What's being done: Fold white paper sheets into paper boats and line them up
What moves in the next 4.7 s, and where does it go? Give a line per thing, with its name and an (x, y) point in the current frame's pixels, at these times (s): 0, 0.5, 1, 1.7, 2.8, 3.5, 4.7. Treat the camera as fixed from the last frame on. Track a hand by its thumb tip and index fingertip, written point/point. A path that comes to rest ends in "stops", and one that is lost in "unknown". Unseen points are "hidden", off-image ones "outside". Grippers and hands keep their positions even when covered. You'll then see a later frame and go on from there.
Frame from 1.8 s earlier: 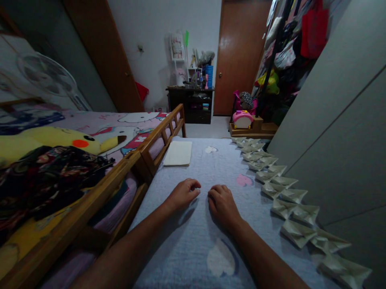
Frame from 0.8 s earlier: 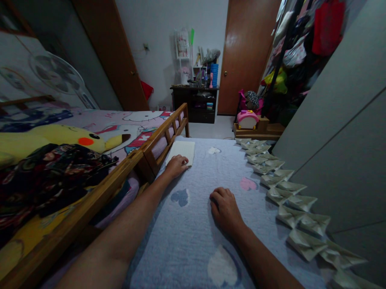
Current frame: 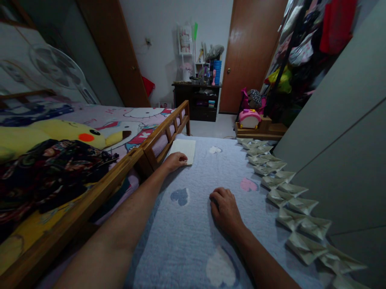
white paper sheet: (184, 149) (184, 149) (182, 149) (184, 147) (207, 188) (211, 196) (213, 207)
left hand: (186, 164)/(187, 162) (186, 165)/(186, 162) (186, 164)/(187, 165) (185, 156)/(187, 159) (189, 173)/(190, 174) (205, 204)/(208, 210) (202, 208)/(206, 207)
right hand: (214, 202)/(209, 200) (214, 202)/(209, 200) (214, 202)/(209, 200) (216, 201)/(210, 201) (224, 202)/(215, 194) (231, 210)/(222, 204) (231, 215)/(228, 216)

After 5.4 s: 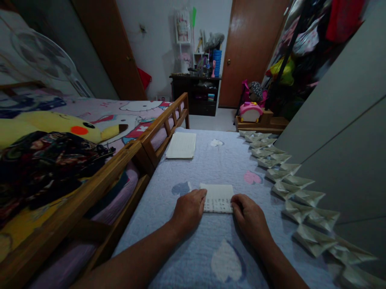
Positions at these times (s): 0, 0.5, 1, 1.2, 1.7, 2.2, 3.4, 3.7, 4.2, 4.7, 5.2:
left hand: (203, 199)/(208, 195) (203, 201)/(208, 195) (202, 200)/(207, 194) (202, 200)/(207, 195) (203, 200)/(207, 195) (200, 202)/(206, 191) (199, 221)/(212, 213) (195, 222)/(205, 214) (192, 222)/(201, 216) (220, 223)/(219, 206) (217, 208)/(216, 213)
right hand: (235, 204)/(231, 205) (234, 205)/(231, 205) (234, 204)/(231, 205) (234, 204)/(230, 204) (235, 204)/(231, 204) (234, 204)/(231, 204) (216, 208)/(225, 205) (217, 208)/(226, 203) (242, 210)/(239, 202) (234, 212)/(227, 208) (229, 209)/(226, 211)

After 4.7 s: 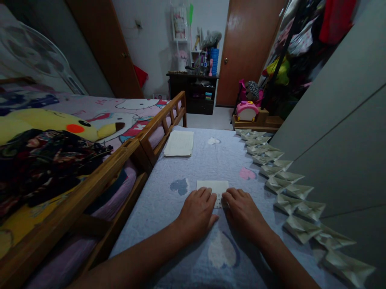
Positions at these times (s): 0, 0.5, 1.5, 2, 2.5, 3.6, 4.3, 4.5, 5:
left hand: (216, 216)/(216, 201) (214, 202)/(212, 207) (203, 203)/(206, 205) (203, 194)/(205, 182) (204, 194)/(207, 196) (204, 198)/(210, 194) (203, 194)/(204, 183) stops
right hand: (229, 206)/(223, 203) (225, 203)/(222, 205) (227, 205)/(223, 205) (227, 196)/(228, 189) (226, 198)/(224, 200) (225, 196)/(226, 186) (225, 195)/(225, 190) (226, 195)/(227, 185) (226, 194)/(227, 189)

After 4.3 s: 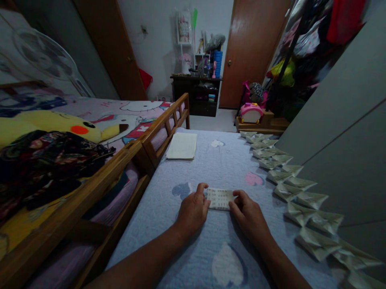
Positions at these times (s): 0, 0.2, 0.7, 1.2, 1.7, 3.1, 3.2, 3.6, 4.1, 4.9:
left hand: (207, 201)/(208, 189) (207, 199)/(209, 188) (207, 197)/(208, 187) (208, 197)/(208, 187) (208, 197)/(208, 187) (211, 200)/(214, 199) (211, 200)/(213, 201) (202, 216)/(212, 207) (201, 217)/(209, 207) (207, 202)/(211, 201)
right hand: (231, 202)/(230, 197) (232, 202)/(232, 191) (232, 202)/(233, 195) (233, 202)/(232, 195) (232, 202)/(232, 196) (221, 214)/(213, 210) (219, 216)/(211, 211) (217, 218)/(209, 209) (235, 223)/(229, 213) (233, 202)/(229, 194)

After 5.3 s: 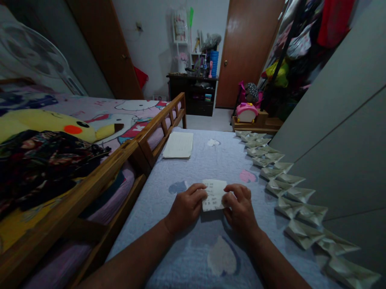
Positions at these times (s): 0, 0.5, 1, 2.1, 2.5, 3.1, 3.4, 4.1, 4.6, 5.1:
white paper sheet: (214, 195) (213, 206) (215, 191) (217, 204) (216, 206) (215, 208) stops
left hand: (201, 199)/(207, 199) (201, 200)/(199, 202) (202, 196)/(205, 182) (212, 220)/(220, 214) (212, 214)/(217, 200) (210, 209)/(215, 199) (209, 207)/(213, 194) (209, 206)/(213, 195) (209, 206)/(213, 193) (210, 205)/(216, 195)
right hand: (229, 204)/(224, 204) (225, 194)/(227, 181) (223, 194)/(229, 180) (224, 194)/(222, 188) (221, 197)/(217, 198) (220, 201)/(216, 203) (220, 201)/(215, 202) stops

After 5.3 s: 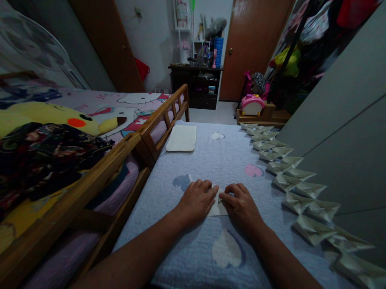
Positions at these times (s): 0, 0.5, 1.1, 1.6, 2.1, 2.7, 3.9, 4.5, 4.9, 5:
left hand: (214, 199)/(219, 188) (214, 200)/(220, 188) (216, 199)/(219, 189) (220, 201)/(219, 190) (218, 202)/(219, 190) (213, 197)/(219, 190) (217, 202)/(221, 197) (216, 205)/(224, 199) (215, 204)/(222, 198) (215, 203)/(222, 196)
right hand: (224, 197)/(218, 199) (224, 197)/(218, 199) (224, 199)/(218, 199) (224, 205)/(217, 200) (225, 207)/(217, 206) (224, 203)/(218, 205) (225, 204)/(222, 207) (237, 214)/(231, 214) stops

